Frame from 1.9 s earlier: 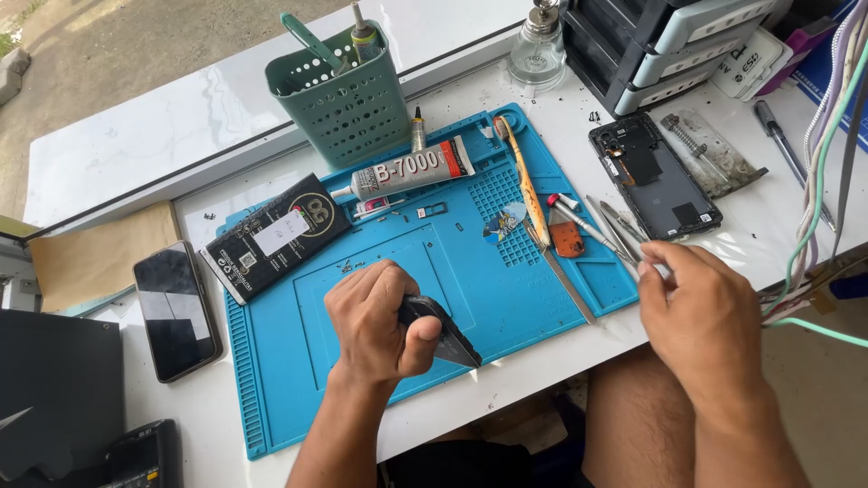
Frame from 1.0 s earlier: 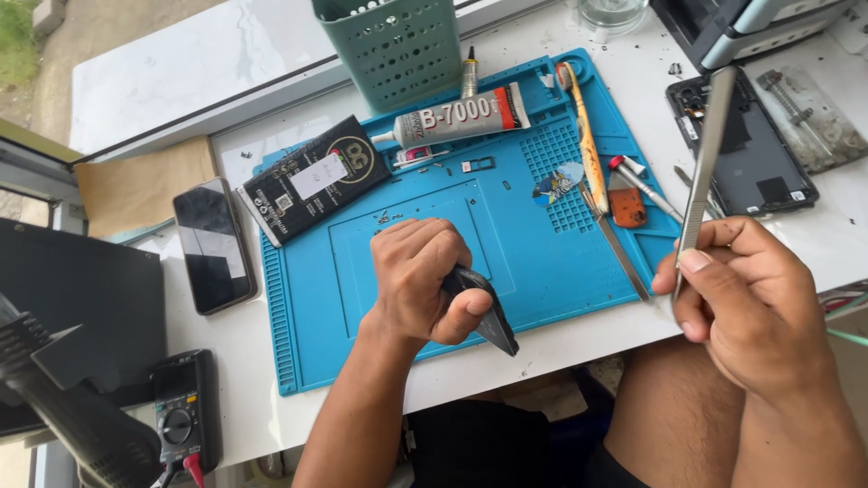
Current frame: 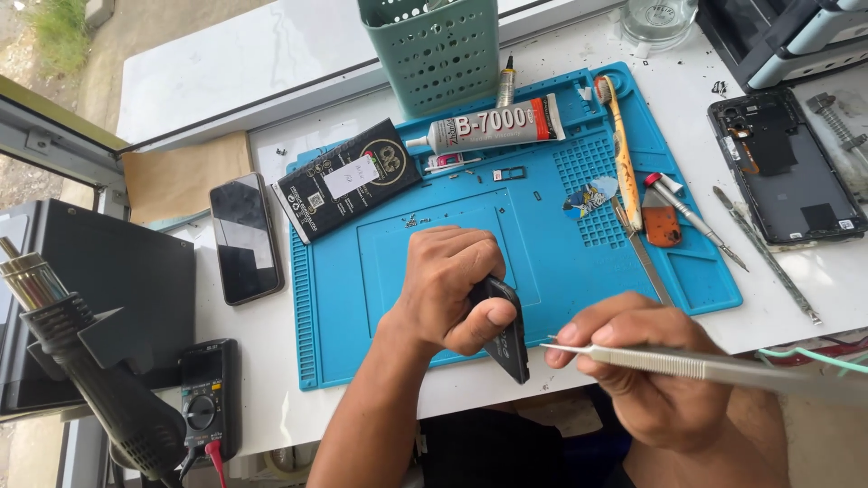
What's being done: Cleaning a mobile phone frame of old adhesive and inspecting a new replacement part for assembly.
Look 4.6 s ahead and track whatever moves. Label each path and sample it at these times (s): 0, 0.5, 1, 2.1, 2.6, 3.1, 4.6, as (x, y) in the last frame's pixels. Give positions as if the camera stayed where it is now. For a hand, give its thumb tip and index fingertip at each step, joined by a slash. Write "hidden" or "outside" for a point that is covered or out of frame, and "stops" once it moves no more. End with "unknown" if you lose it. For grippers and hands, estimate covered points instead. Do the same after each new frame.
black phone with replacement screen: (500, 328) (506, 332) (511, 331) (515, 357) (510, 346) (517, 357) (515, 365)
silver metal tweezers: (712, 370) (671, 422) (656, 421) (695, 291) (731, 372) (699, 292) (660, 281)
left hand: (506, 305)/(486, 288) (514, 304)/(494, 291) (525, 303)/(483, 291) (544, 322)/(505, 318) (541, 301)/(489, 307) (550, 317)/(501, 319) (560, 323)/(509, 329)
right hand: (593, 362)/(607, 343) (566, 378)/(574, 364) (566, 370)/(559, 361) (569, 363)/(556, 362) (572, 360)/(555, 348) (573, 359)/(557, 364) (589, 363)/(566, 370)

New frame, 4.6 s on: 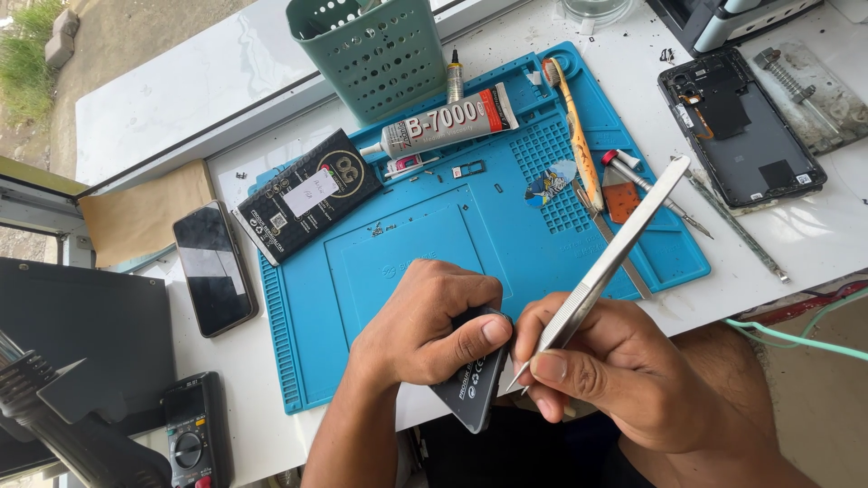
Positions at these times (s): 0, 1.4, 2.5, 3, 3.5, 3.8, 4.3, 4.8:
silver metal tweezers: (605, 268) (639, 292) (691, 378) (625, 279) (644, 281) (665, 320) (630, 278) (680, 282)
right hand: (540, 362)/(524, 369) (529, 371)/(515, 372) (529, 383)/(515, 371) (527, 363)/(514, 366) (530, 357)/(516, 359) (525, 373)/(514, 375) (528, 362)/(512, 363) (575, 339)/(547, 332)

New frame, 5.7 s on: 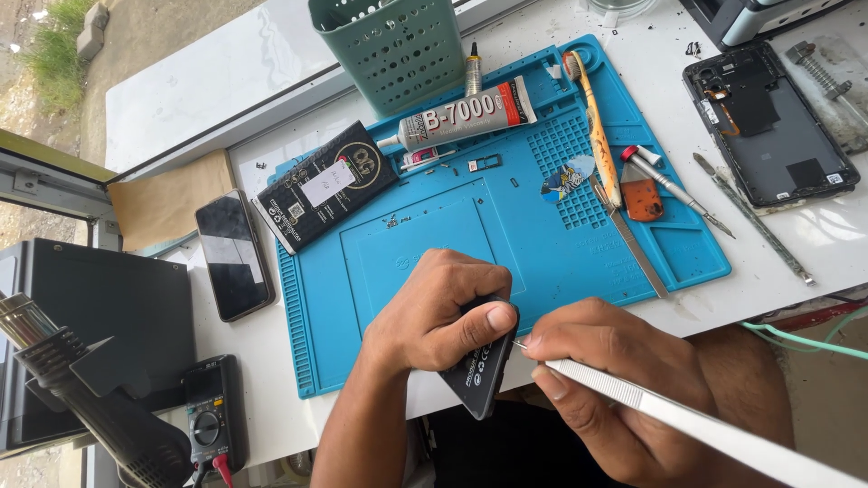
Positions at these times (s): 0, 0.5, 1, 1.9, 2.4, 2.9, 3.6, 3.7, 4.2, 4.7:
black phone with replacement screen: (479, 361) (474, 360) (477, 358) (479, 356) (478, 357) (479, 357) (478, 358) (476, 359) (476, 357) (473, 338)
silver metal tweezers: (692, 426) (688, 376) (699, 366) (696, 350) (699, 356) (697, 353) (696, 351) (695, 357) (693, 354) (674, 319)
left hand: (511, 313)/(485, 325) (505, 309)/(486, 326) (506, 310)/(485, 323) (508, 310)/(488, 323) (509, 310)/(485, 323) (510, 311)/(486, 323) (509, 309)/(485, 322) (507, 310)/(485, 323) (507, 309)/(485, 322) (500, 290)/(458, 302)
right hand: (553, 374)/(535, 349) (552, 404)/(530, 385) (546, 391)/(521, 380) (545, 390)/(523, 382) (545, 391)/(521, 381) (551, 385)/(528, 376) (543, 388)/(520, 382) (542, 392)/(520, 384) (541, 390)/(519, 383) (536, 359)/(519, 357)

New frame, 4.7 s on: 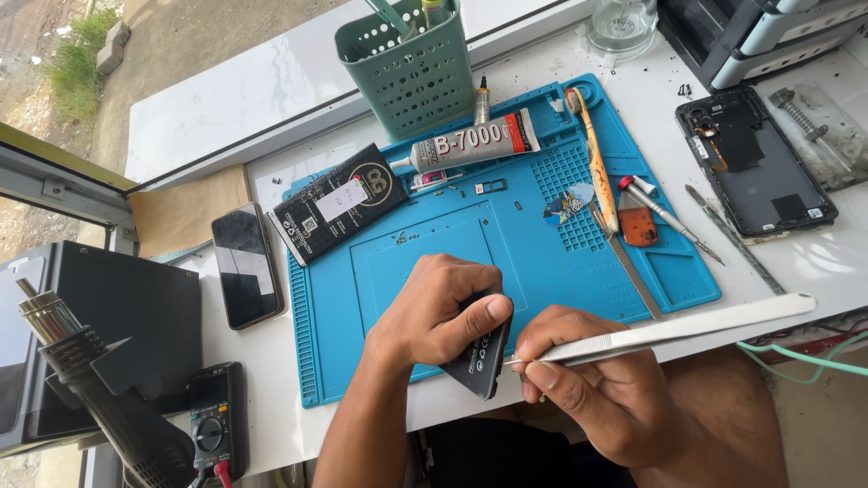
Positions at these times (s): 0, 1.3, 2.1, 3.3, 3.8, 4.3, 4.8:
black phone with replacement screen: (479, 347) (482, 346) (484, 346) (483, 345) (482, 342) (487, 330) (488, 332)
silver metal tweezers: (665, 332) (658, 323) (658, 322) (668, 323) (667, 307) (655, 242) (642, 242)
right hand: (538, 366)/(522, 365) (542, 362)/(527, 359) (544, 363)/(527, 361) (543, 361)/(529, 359) (553, 353)/(537, 354) (654, 280)/(680, 301) (684, 249)/(682, 232)

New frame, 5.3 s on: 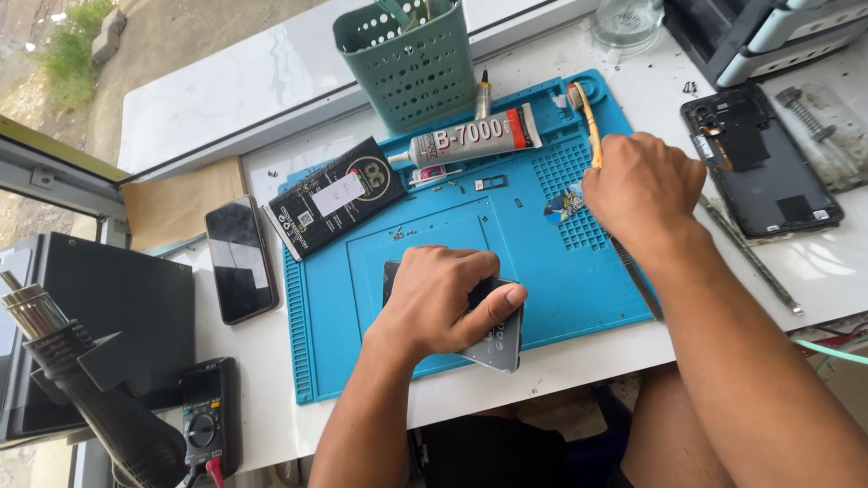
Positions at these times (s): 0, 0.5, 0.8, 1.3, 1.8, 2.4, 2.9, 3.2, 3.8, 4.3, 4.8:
black phone with replacement screen: (488, 325) (470, 308) (456, 307) (453, 317) (443, 321) (431, 319) (433, 322) (435, 324) (449, 331) (450, 332) (442, 328)
yellow-orange toothbrush: (595, 146) (549, 216) (535, 318) (518, 349) (519, 347) (524, 346) (529, 345) (521, 358) (505, 362) (527, 357) (538, 355)
left hand: (524, 290)/(484, 295) (478, 266)/(447, 280) (456, 260)/(436, 279) (456, 260)/(451, 290) (445, 259)/(434, 293) (431, 255)/(426, 291) (432, 259)/(428, 293) (433, 258)/(427, 292) (454, 267)/(443, 300) (456, 267)/(441, 300) (446, 263)/(431, 295)
right hand: (600, 171)/(611, 166) (567, 281)/(562, 254) (555, 355)/(532, 333) (531, 375)/(510, 369) (538, 374)/(525, 356) (541, 374)/(528, 361) (550, 371)/(535, 349) (540, 379)/(528, 365) (529, 380)/(515, 357) (545, 375)/(531, 359) (562, 371)/(546, 353)

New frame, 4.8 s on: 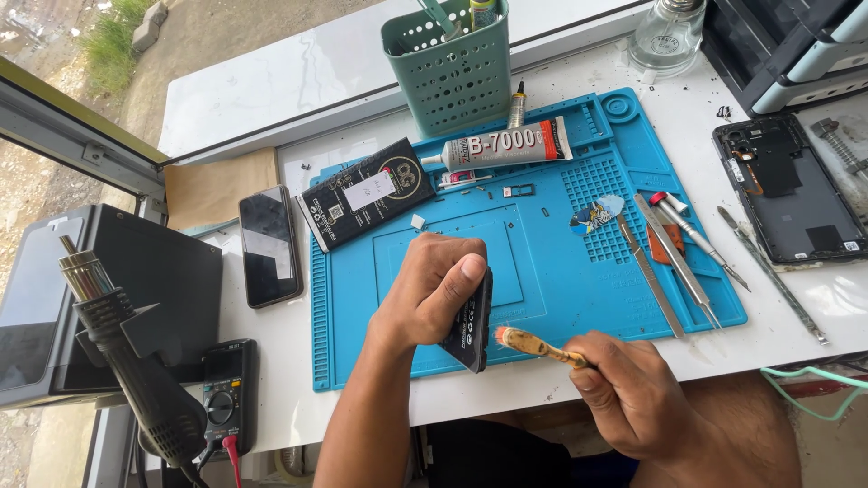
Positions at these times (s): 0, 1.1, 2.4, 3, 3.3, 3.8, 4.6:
black phone with replacement screen: (469, 323) (486, 330) (501, 336) (510, 337) (511, 338) (511, 330) (509, 323)
yellow-orange toothbrush: (560, 355) (553, 360) (581, 335) (585, 322) (592, 320) (593, 313) (665, 198)
left hand: (480, 259)/(458, 292) (510, 274)/(475, 304) (531, 287)/(488, 307) (540, 294)/(493, 307) (541, 296)/(491, 308) (544, 291)/(491, 306) (555, 288)/(499, 304)
right hand: (579, 376)/(563, 359) (573, 377)/(561, 356) (532, 391)/(553, 369) (519, 380)/(556, 363) (528, 379)/(561, 361) (534, 370)/(564, 356) (671, 218)/(683, 197)

